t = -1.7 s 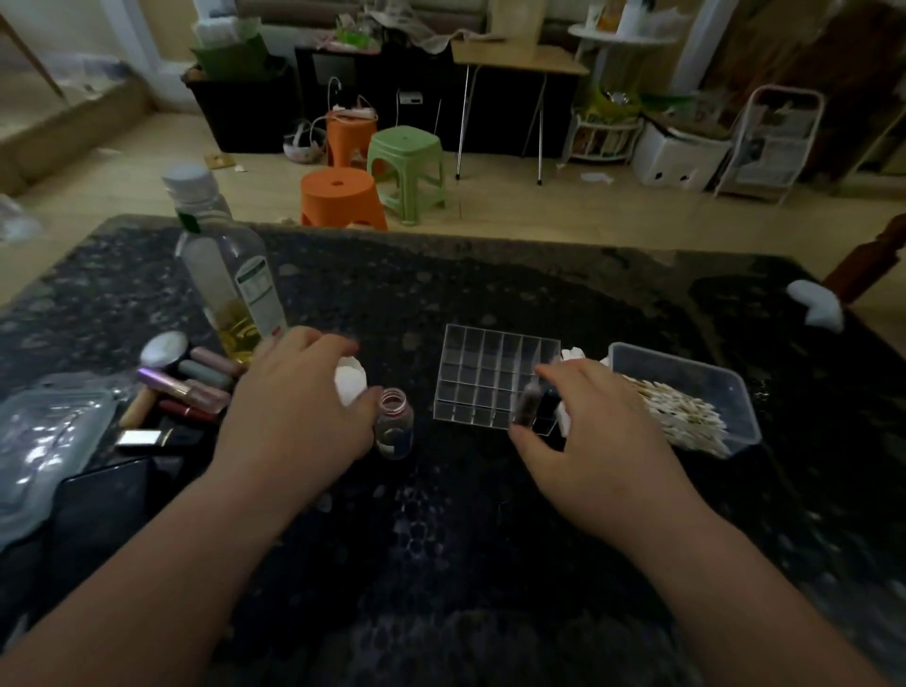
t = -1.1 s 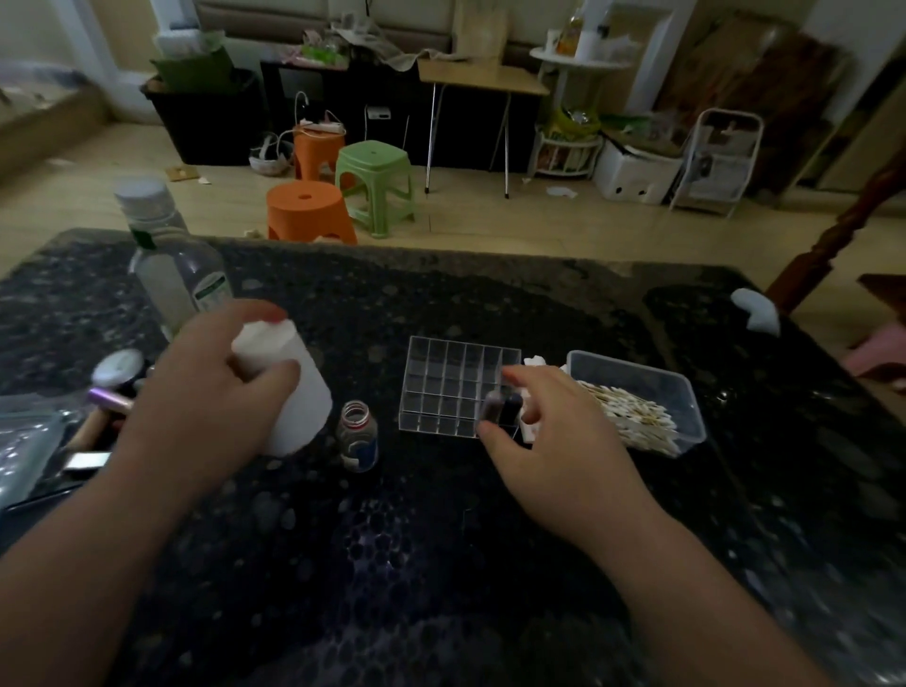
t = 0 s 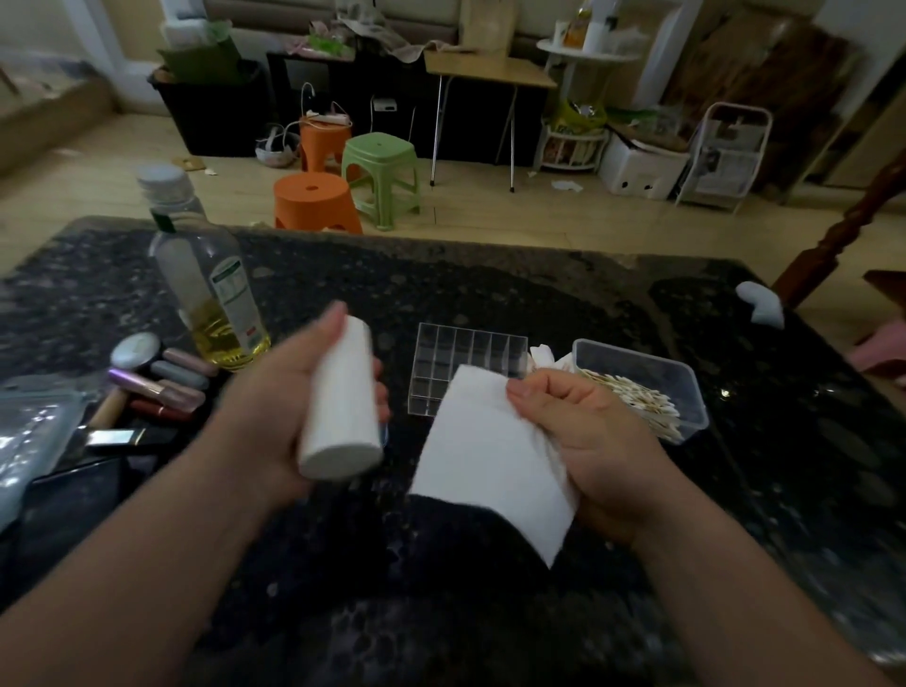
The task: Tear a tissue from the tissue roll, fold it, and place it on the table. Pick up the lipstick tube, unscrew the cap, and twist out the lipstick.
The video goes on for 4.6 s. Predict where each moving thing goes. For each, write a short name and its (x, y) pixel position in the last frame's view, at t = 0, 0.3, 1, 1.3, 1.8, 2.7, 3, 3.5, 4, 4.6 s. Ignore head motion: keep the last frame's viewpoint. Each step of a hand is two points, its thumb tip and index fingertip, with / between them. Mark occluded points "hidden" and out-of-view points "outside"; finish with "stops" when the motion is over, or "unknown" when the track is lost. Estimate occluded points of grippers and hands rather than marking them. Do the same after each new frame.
white tissue roll: (341, 398) (252, 380) (255, 412) stops
white tissue sheet: (494, 460) (521, 474) (481, 416) (446, 493) (468, 502) (472, 519) (475, 529) stops
dark blue lipstick tube: (516, 398) (516, 398) (516, 398) (516, 398) (516, 398) (518, 390) (522, 383) (484, 447) (486, 453) (440, 448)
dark blue lipstick cap: (520, 386) (520, 386) (520, 386) (520, 386) (520, 386) (522, 386) (527, 377) (504, 439) (505, 444) (510, 435)
left hand: (356, 308)/(370, 346) (274, 341)/(230, 309) (306, 345)/(310, 325) (423, 508)/(433, 488) (451, 591)/(464, 551) (447, 501)/(456, 463) (444, 559)/(464, 497) (500, 463)/(481, 430) (503, 461)/(497, 478) (458, 476)/(452, 455)
right hand: (501, 384)/(504, 415) (509, 391)/(512, 417) (480, 434)/(474, 446) (456, 560)/(462, 563) (489, 586)/(483, 585) (513, 392)/(500, 376) (520, 381)/(514, 348) (503, 408)/(510, 425) (501, 420)/(513, 435) (501, 449)/(515, 432)

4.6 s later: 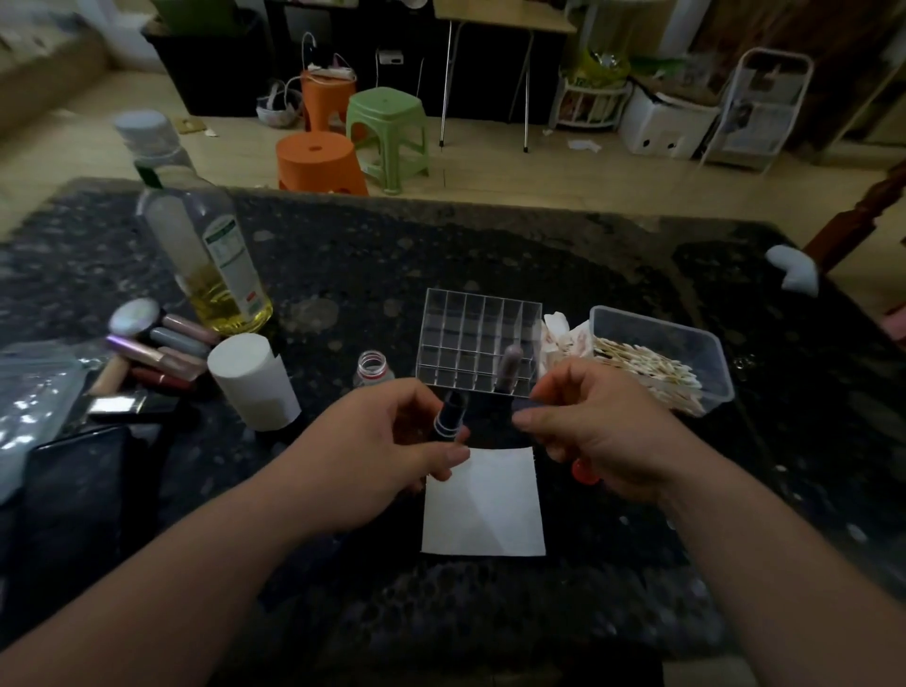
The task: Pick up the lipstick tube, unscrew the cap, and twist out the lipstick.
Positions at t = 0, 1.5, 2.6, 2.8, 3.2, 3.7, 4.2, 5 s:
white tissue sheet: (484, 501) (484, 501) (479, 509) (464, 485) (489, 482) (491, 485) (472, 487) (443, 523)
dark blue lipstick tube: (449, 419) (400, 437) hidden hidden hidden hidden hidden (408, 428)
dark blue lipstick cap: (524, 407) (490, 417) (427, 478) (410, 466) (438, 473) (440, 465) (376, 429) (323, 406)
left hand: (468, 450)/(462, 427) (412, 459)/(400, 415) (463, 483)/(465, 452) (443, 457)/(444, 465) (465, 509)/(469, 466) (465, 510)/(474, 458) (405, 424)/(408, 409) (329, 392)/(332, 408)
right hand: (514, 421)/(529, 403) (504, 428)/(504, 411) (503, 468)/(515, 437) (508, 471)/(505, 465) (533, 451)/(520, 440) (530, 448)/(518, 440) (523, 454)/(511, 445) (386, 448)/(404, 445)

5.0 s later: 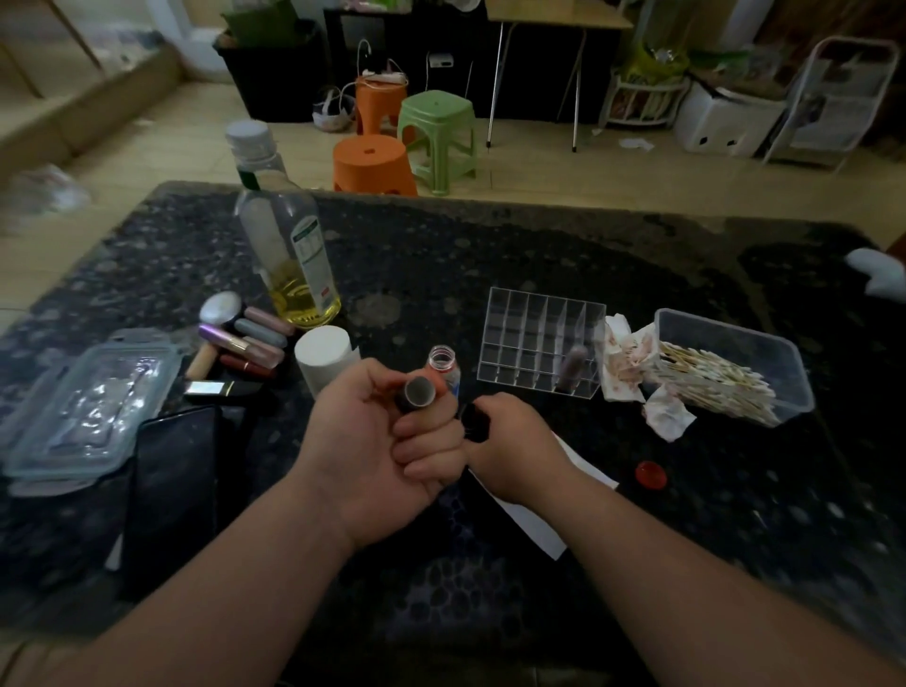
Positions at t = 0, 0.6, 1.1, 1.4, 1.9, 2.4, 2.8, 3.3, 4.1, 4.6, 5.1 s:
white tissue sheet: (539, 518) (539, 518) (539, 518) (539, 518) (539, 518) (539, 518) (539, 518) (539, 518) (539, 518) (539, 518) (534, 495)
dark blue lipstick tube: (476, 422) (473, 426) (471, 427) (480, 408) (527, 408) (517, 412) (501, 390) (508, 382) (516, 397) (513, 405) (488, 406)
dark blue lipstick cap: (416, 394) (417, 408) (426, 399) (426, 419) (421, 433) (421, 437) hidden hidden hidden hidden hidden
left hand: (418, 382)/(424, 397) (421, 390)/(429, 406) (418, 395)/(419, 385) (420, 429)/(415, 418) (432, 443)/(439, 415) (456, 464)/(434, 406) (521, 407)/(502, 382) (505, 358)/(517, 367) (511, 368)/(534, 375) (516, 370)/(527, 390) (501, 384)/(518, 399)
right hand: (452, 441)/(472, 437) (445, 445)/(467, 445) (451, 448)/(466, 424) (463, 429)/(473, 424) (508, 427)/(528, 426) (497, 433)/(515, 426) (486, 425)/(489, 419) (504, 412)/(497, 400) (532, 376)/(495, 421) (529, 381)/(500, 437) (506, 396)/(484, 469)

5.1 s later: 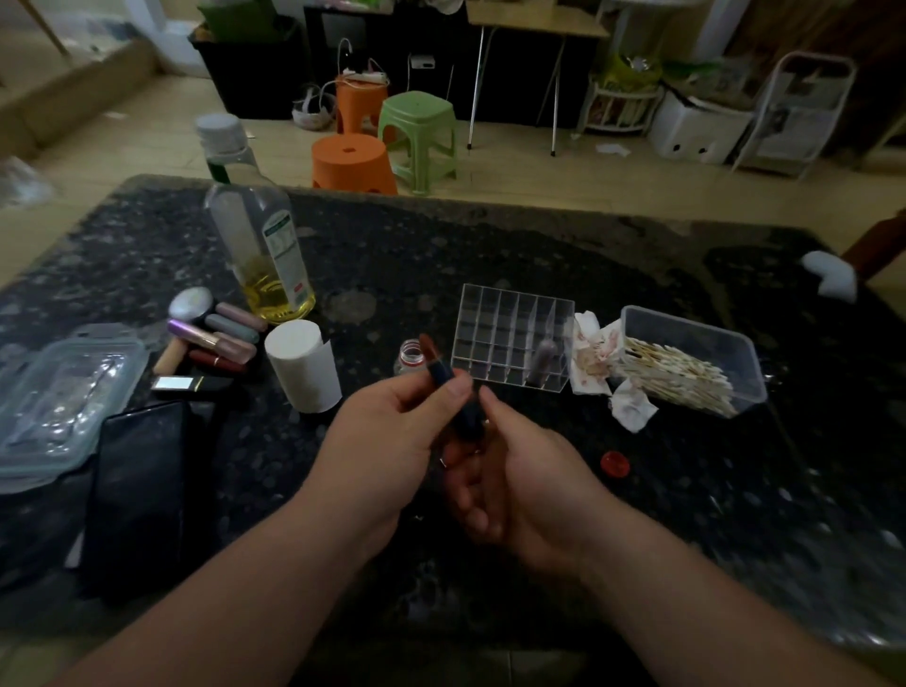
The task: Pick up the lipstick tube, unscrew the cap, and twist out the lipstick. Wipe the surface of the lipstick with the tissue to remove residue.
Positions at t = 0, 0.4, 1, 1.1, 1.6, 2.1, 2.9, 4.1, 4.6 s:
white tissue sheet: (500, 480) (502, 475) (507, 518) (524, 521) (531, 482) (526, 445) (548, 462) (559, 458) (562, 465)
dark blue lipstick tube: (454, 395) (427, 401) (488, 397) (507, 408) (522, 378) (529, 377) (541, 383) (534, 408) (532, 402)
left hand: (467, 374)/(483, 388) (432, 408)/(450, 421) (486, 420)/(522, 413) (502, 431)/(534, 419) (515, 405)/(515, 403) (511, 400)/(528, 396) (513, 414)/(534, 428) (526, 396)/(571, 431) (526, 423)/(546, 416)
right hand: (473, 386)/(450, 457) (517, 432)/(538, 424) (514, 438)/(525, 427) (519, 443)/(526, 421) (523, 402)/(501, 421) (533, 402)/(505, 401) (542, 397)/(518, 402) (548, 380)/(530, 394) (541, 385)/(531, 390)

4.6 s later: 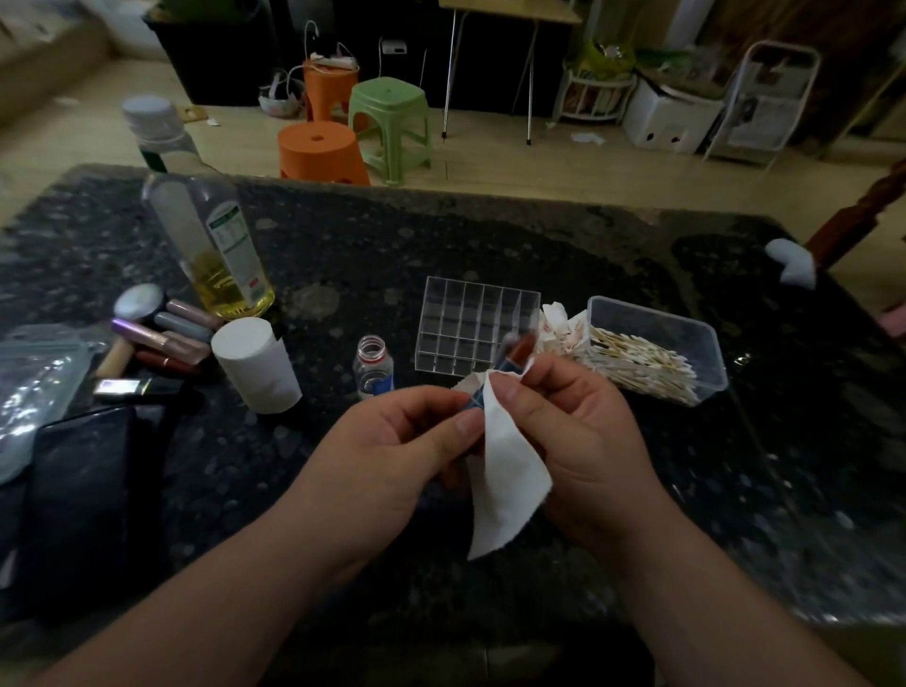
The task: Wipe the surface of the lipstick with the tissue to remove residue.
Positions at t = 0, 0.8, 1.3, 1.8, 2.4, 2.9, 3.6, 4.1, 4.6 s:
white tissue sheet: (507, 465) (494, 456) (495, 464) (508, 471) (487, 454) (486, 445) (495, 457) (501, 457) (491, 461)
dark blue lipstick tube: (480, 399) (460, 405) (471, 397) (470, 400) (469, 406) (467, 399) (471, 405) (483, 400) (472, 411)
left hand: (473, 421)/(496, 413) (485, 438)/(465, 414) (464, 431)/(494, 416) (468, 429)/(486, 430) (489, 445)/(476, 427) (467, 437)/(504, 430) (487, 451)/(480, 416) (479, 413)/(507, 412) (470, 383)/(515, 439)
right hand: (486, 382)/(478, 387) (487, 385)/(467, 379) (485, 394)/(460, 386) (487, 384)/(457, 383) (480, 379)/(471, 381) (483, 365)/(473, 381) (492, 385)/(476, 384) (498, 381)/(478, 378) (480, 410)/(488, 378)

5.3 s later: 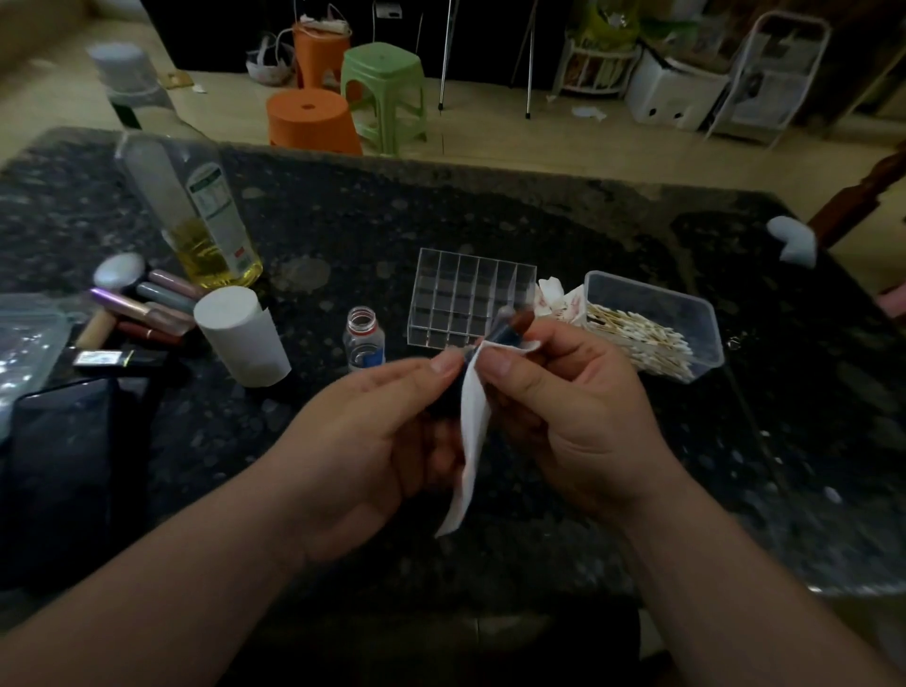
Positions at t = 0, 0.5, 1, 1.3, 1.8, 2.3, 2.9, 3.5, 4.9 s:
white tissue sheet: (473, 425) (483, 424) (524, 454) (486, 417) (460, 428) (445, 428) (453, 439) (436, 445) (452, 492)
dark blue lipstick tube: (463, 370) (479, 349) (480, 370) (469, 371) (451, 366) (448, 366) (459, 379) (449, 387) (450, 411)
left hand: (456, 368)/(485, 379) (471, 382)/(503, 394) (489, 390)/(516, 446) (459, 359)/(492, 416) (464, 393)/(480, 383) (456, 383)/(475, 378) (453, 374)/(460, 424) (450, 364)/(442, 430) (450, 368)/(438, 444)
right hand: (485, 365)/(476, 343) (485, 358)/(481, 333) (500, 369)/(478, 342) (499, 363)/(489, 337) (487, 352)/(488, 351) (494, 370)/(484, 355) (478, 387)/(474, 371) (468, 401)/(463, 377) (485, 403)/(481, 406)

